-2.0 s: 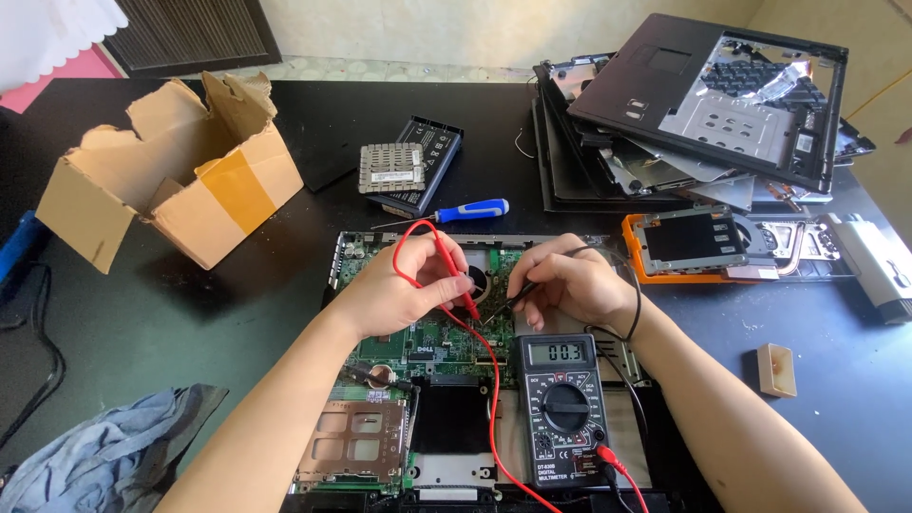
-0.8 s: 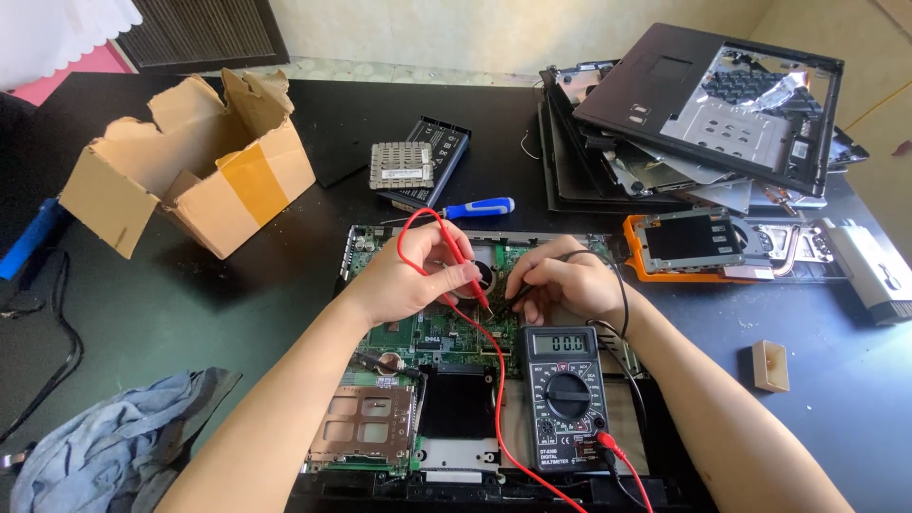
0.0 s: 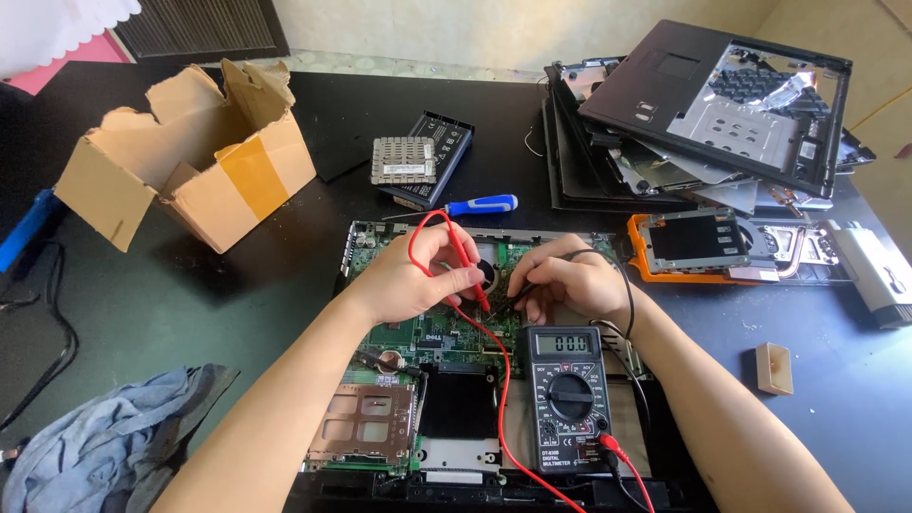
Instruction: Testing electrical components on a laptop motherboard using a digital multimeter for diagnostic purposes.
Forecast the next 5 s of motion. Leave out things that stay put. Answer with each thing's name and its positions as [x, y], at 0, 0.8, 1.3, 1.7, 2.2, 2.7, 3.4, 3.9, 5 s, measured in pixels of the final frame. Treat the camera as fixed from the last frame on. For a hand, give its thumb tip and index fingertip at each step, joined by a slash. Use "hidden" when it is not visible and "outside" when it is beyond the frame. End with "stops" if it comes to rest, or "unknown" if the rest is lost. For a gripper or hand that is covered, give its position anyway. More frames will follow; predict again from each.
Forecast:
red multimeter probe: [469, 266] [469, 267] [469, 269] [469, 269] [424, 254] [439, 275] [440, 264] stops
black multimeter probe: [532, 285] [531, 286] [530, 287] [532, 283] [586, 238] [521, 297] [520, 281] stops
left hand: [484, 274]/[480, 260] [483, 276]/[479, 261] [484, 276]/[480, 261] [483, 275]/[479, 262] [450, 248]/[427, 246] [448, 269]/[450, 270] stops
right hand: [531, 271]/[511, 289] [529, 269]/[508, 287] [530, 271]/[509, 289] [532, 267]/[514, 281] [609, 245]/[591, 233] [512, 305]/[492, 307] [511, 280]/[494, 285] stops

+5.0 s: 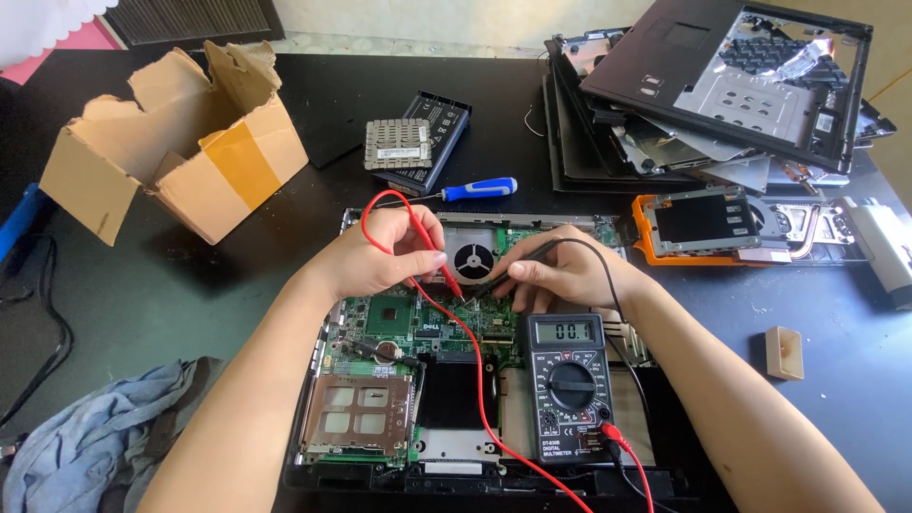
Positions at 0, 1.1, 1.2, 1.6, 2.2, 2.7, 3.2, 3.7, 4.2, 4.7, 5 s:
red multimeter probe: [435, 252] [437, 247] [437, 233] [475, 254] [478, 254] [476, 255] [455, 250] [488, 235] [479, 238] [471, 248] [471, 249]
black multimeter probe: [516, 266] [577, 212] [580, 210] [564, 217] [559, 218] [556, 231] [565, 236] [574, 251] [571, 251] stops
left hand: [442, 259]/[445, 252] [447, 253]/[457, 250] [447, 247]/[459, 244] [483, 285]/[493, 248] [480, 255]/[502, 248] [478, 256]/[495, 254] [469, 258]/[470, 263] [469, 259]/[499, 249] [471, 257]/[500, 230] [469, 252]/[490, 250] [469, 249]/[488, 252]
right hand: [506, 263]/[491, 272] [582, 188]/[552, 222] [590, 181]/[564, 216] [552, 204]/[544, 225] [552, 201]/[538, 224] [536, 231]/[532, 232] [562, 206]/[563, 237] [536, 238]/[558, 259] [537, 225]/[554, 253] stops

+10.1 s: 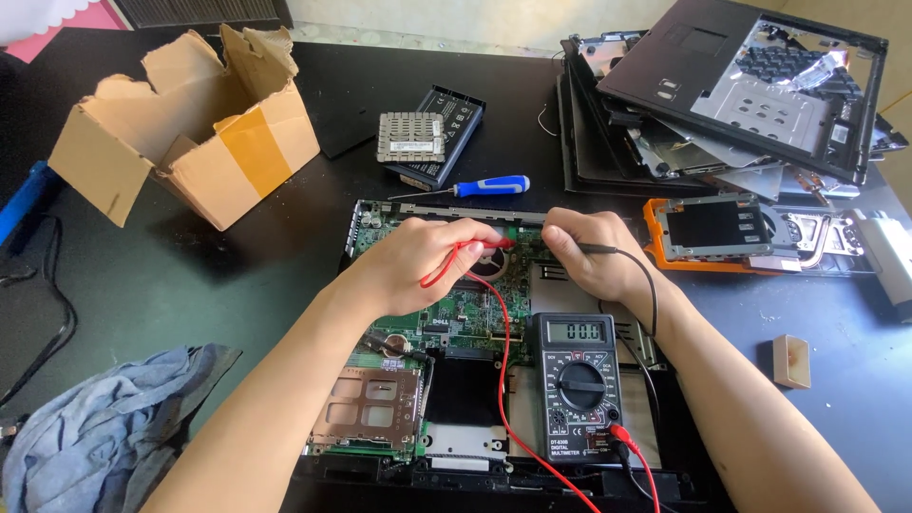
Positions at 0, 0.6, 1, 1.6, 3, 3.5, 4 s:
red multimeter probe: [482, 244] [348, 178] [385, 183] [430, 205] [430, 213] stops
black multimeter probe: [577, 248] [639, 204] [503, 257] [499, 247] [499, 247] [501, 256] [503, 255]
left hand: [480, 243]/[498, 243] [323, 124]/[349, 162] [395, 153]/[396, 178] [438, 196]/[442, 206] [440, 194]/[438, 213] [439, 192]/[437, 218] [435, 189]/[438, 218]
right hand: [544, 217]/[559, 252] [589, 188]/[609, 194] [518, 260]/[491, 246] [520, 257]/[491, 230] [520, 255]/[489, 232] [516, 256]/[484, 250] [514, 255]/[484, 254]

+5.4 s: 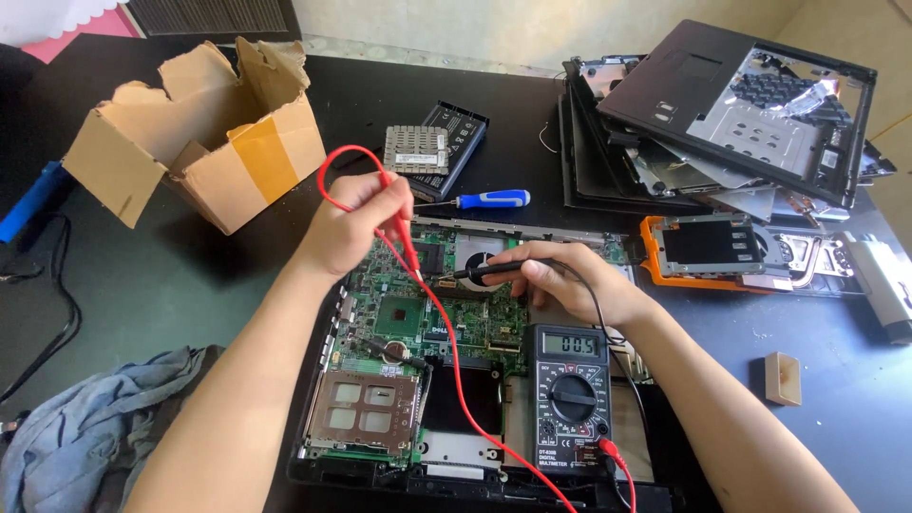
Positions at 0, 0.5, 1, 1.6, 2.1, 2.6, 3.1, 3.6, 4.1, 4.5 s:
red multimeter probe: [400, 229] [364, 225] [391, 235] [396, 232] [398, 232] [398, 230] stops
black multimeter probe: [502, 268] [457, 252] stops
left hand: [412, 179]/[416, 214] [365, 171]/[377, 211] [401, 191]/[400, 228] [407, 187]/[406, 229] [405, 186]/[407, 229] [404, 186]/[407, 228] [407, 188]/[406, 232] [403, 181]/[406, 224] stops
right hand: [524, 259]/[490, 262] [475, 243]/[455, 246] [465, 249]/[452, 258] stops

